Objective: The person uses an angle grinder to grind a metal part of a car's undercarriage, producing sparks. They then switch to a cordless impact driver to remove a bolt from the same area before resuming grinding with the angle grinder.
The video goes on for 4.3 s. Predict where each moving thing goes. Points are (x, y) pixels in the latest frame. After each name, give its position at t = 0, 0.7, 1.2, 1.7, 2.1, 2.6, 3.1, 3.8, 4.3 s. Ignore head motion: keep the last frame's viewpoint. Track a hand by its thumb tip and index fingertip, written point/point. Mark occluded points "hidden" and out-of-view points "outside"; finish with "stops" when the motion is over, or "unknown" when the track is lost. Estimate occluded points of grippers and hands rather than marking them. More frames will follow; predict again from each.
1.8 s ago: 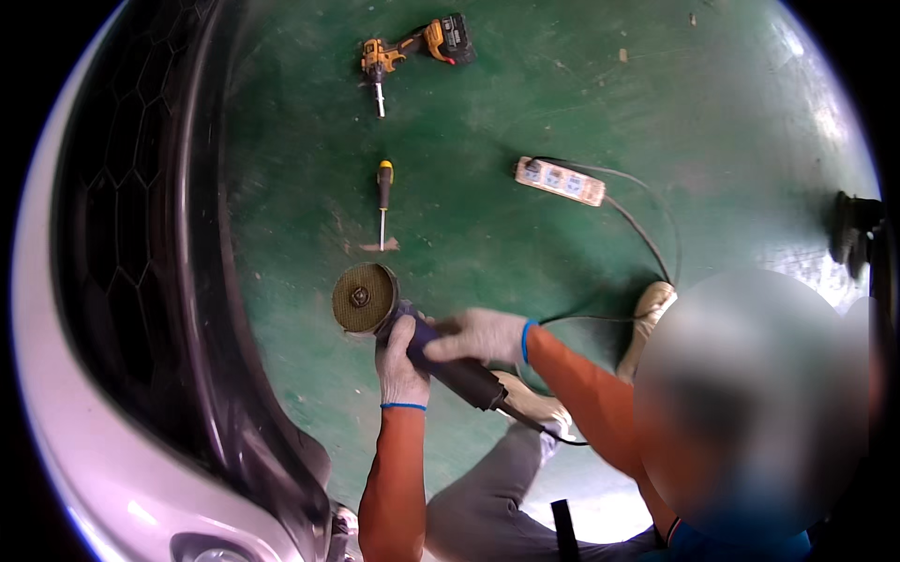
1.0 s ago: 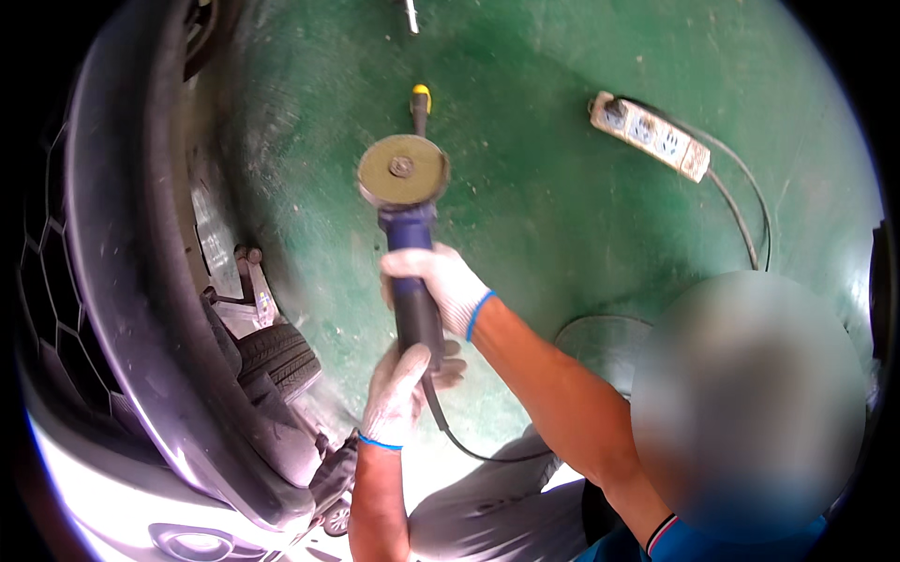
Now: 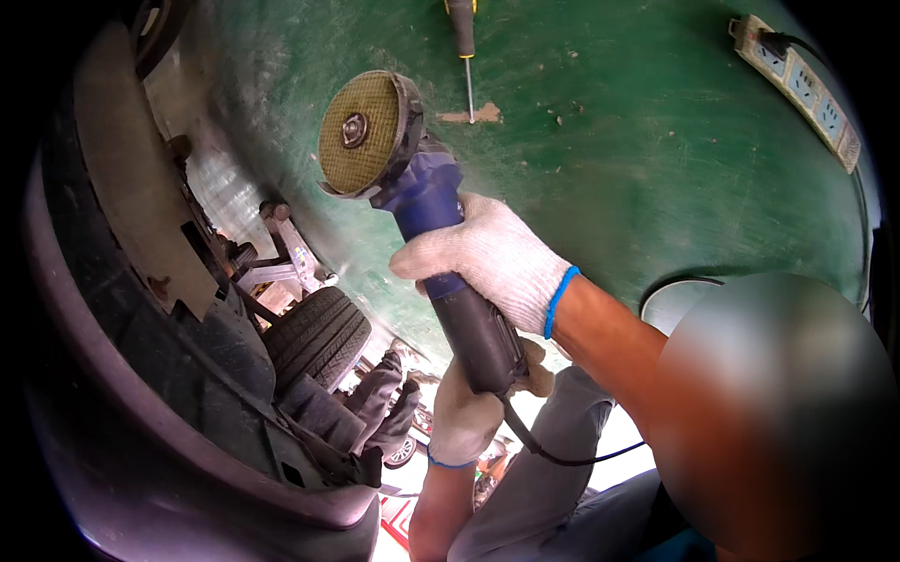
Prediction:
blue and black corded angle grinder: (433, 236) (413, 229) (435, 222) (417, 219) (393, 225) (376, 197) (364, 216) (306, 293) (285, 326)
left hand: (503, 402)/(522, 340) (481, 397)/(498, 336) (483, 370)/(500, 324) (502, 354)/(475, 328) (479, 374)/(449, 329) (368, 301)/(388, 249) (325, 281)/(355, 241) (250, 323)/(305, 302) (223, 338)/(270, 315)
right hand: (399, 270)/(419, 244) (378, 250)/(395, 241) (394, 238)/(412, 233) (386, 241)/(403, 234) (354, 259)/(373, 252) (350, 247)/(389, 222) (341, 258)/(389, 216) (273, 318)/(323, 311) (264, 356)/(298, 358)

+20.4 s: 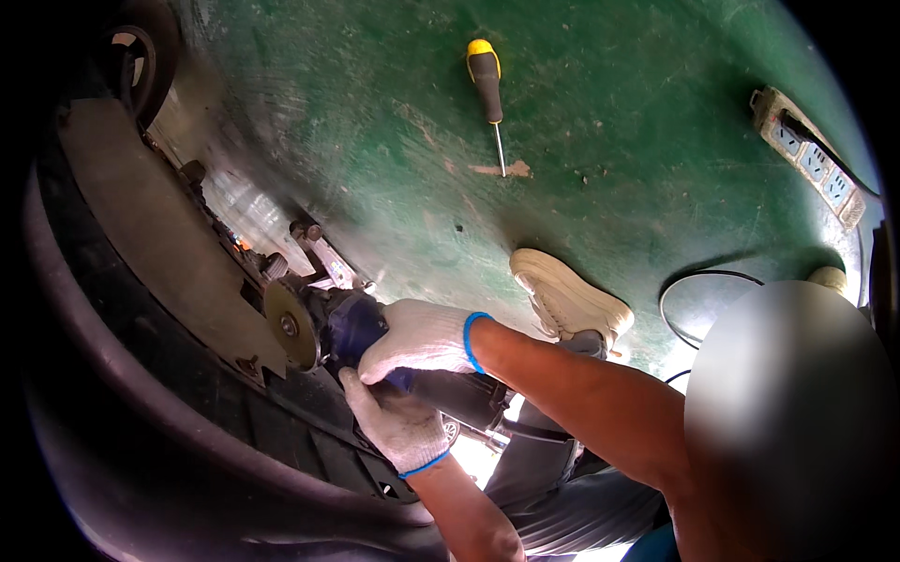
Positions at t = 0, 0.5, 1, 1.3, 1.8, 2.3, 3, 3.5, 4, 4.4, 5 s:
blue and black corded angle grinder: (381, 347) (376, 352) (360, 374) (355, 374) (355, 375) (353, 376) (354, 377) (354, 377) (354, 371) (354, 380) (355, 380)
left hand: (335, 376)/(364, 341) (335, 388)/(361, 352) (324, 386)/(348, 362) (322, 385)/(347, 362) (321, 387)/(344, 364) (318, 387)/(338, 366) (322, 387)/(338, 371) (319, 389)/(337, 373) (322, 391)/(333, 373) (319, 390)/(343, 371) (322, 389)/(345, 368)
right hand: (372, 376)/(385, 358) (371, 379)/(379, 356) (358, 398)/(381, 390) (356, 401)/(376, 394) (355, 403)/(375, 394) (353, 404)/(374, 394) stops

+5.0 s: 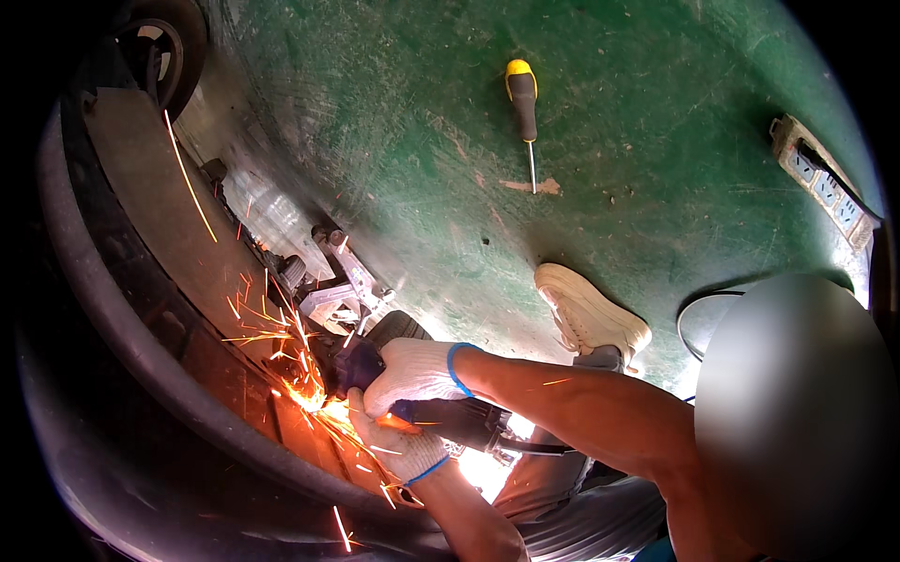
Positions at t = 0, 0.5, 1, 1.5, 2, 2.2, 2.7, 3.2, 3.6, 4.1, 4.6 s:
blue and black corded angle grinder: (380, 385) (416, 346) (432, 303) (420, 331) (404, 367) (391, 375) (383, 382) stops
left hand: (346, 392)/(369, 373) (379, 376)/(402, 350) (483, 371)/(452, 339) (403, 386)/(418, 357) (370, 402)/(393, 372) (356, 409)/(381, 378) (346, 415)/(374, 384) stops
right hand: (379, 408)/(393, 403) (407, 376)/(423, 360) (414, 330)/(446, 325) (413, 363)/(432, 348) (400, 389)/(416, 379) (391, 398)/(407, 386) (386, 408)/(402, 389) (384, 410)/(401, 396) (382, 410)/(400, 397) (380, 411)/(393, 404) (378, 411)/(390, 405)

